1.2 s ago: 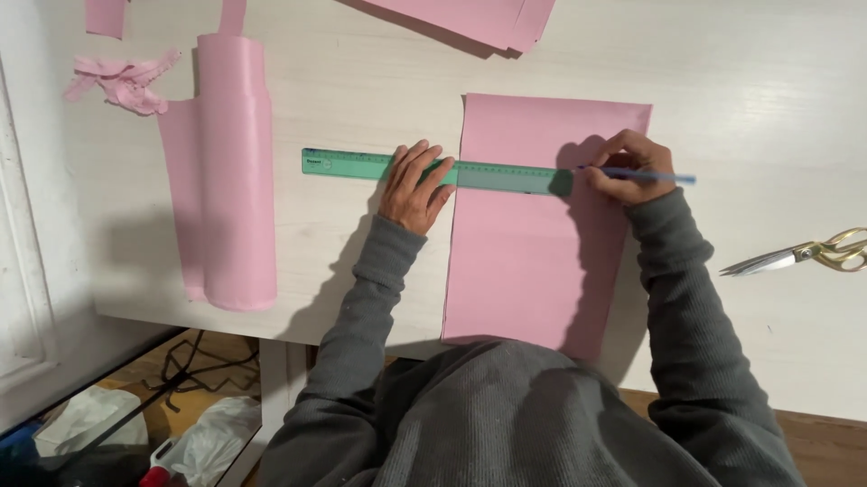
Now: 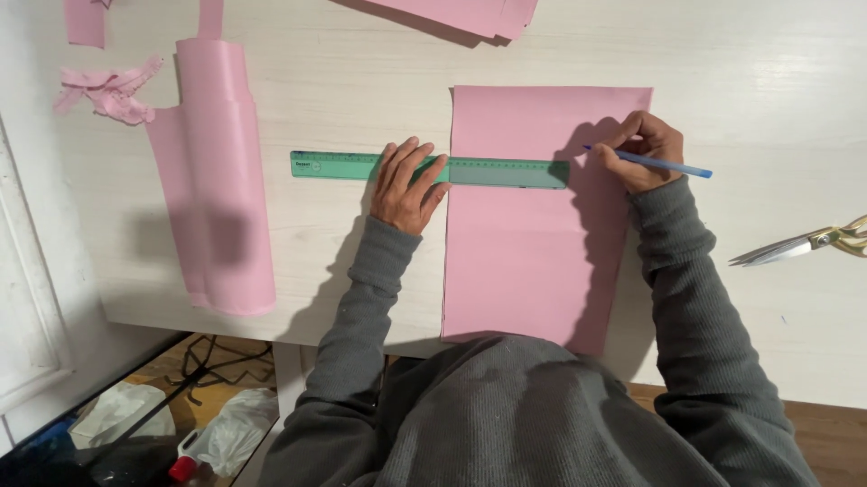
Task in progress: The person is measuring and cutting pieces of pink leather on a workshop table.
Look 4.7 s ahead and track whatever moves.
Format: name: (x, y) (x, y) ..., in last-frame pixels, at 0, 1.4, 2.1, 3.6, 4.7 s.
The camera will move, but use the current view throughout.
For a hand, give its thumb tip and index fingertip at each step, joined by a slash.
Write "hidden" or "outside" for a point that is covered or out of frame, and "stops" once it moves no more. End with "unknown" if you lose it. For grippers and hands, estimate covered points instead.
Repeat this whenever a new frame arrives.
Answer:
green transparent ruler: (429, 169) (449, 169) (449, 169) (447, 177) (648, 184)
blue pen: (650, 161) (642, 167) (641, 167) (641, 168) (743, 221)
rectangular pink leather sheet: (536, 219) (536, 219) (536, 219) (536, 219) (491, 209)
left hand: (447, 186)/(443, 161) (465, 185)/(461, 162) (467, 185)/(461, 162) (465, 195)/(460, 172) (520, 274)/(521, 227)
right hand: (599, 146)/(619, 146) (592, 149)/(613, 149) (590, 148)/(612, 149) (592, 160)/(617, 157) (717, 215)/(727, 185)

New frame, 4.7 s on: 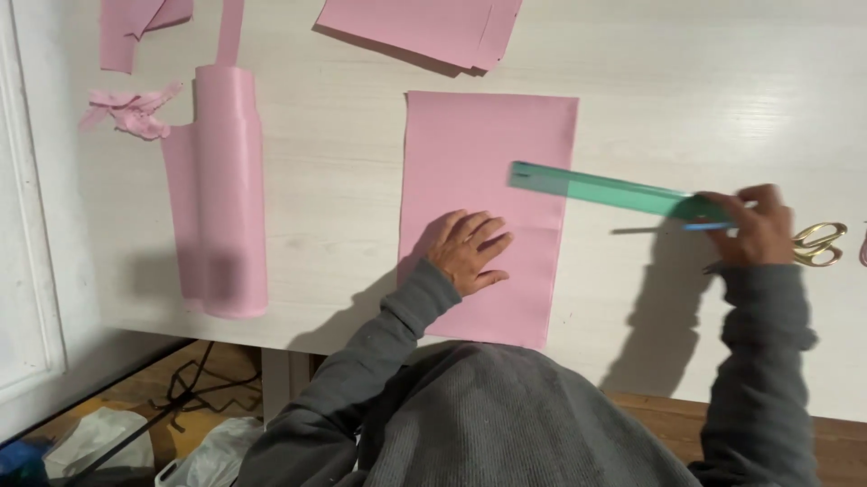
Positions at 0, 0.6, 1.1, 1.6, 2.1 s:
green transparent ruler: (626, 195) (649, 192) (657, 186) stops
blue pen: (713, 226) (667, 212) (664, 211) (664, 211) (667, 205)
left hand: (509, 279)/(510, 234) (537, 263)/(521, 187) stops
right hand: (690, 222)/(696, 194) (661, 204)/(660, 183) (665, 196)/(661, 177) (672, 197)/(661, 176) (653, 204)/(660, 176)

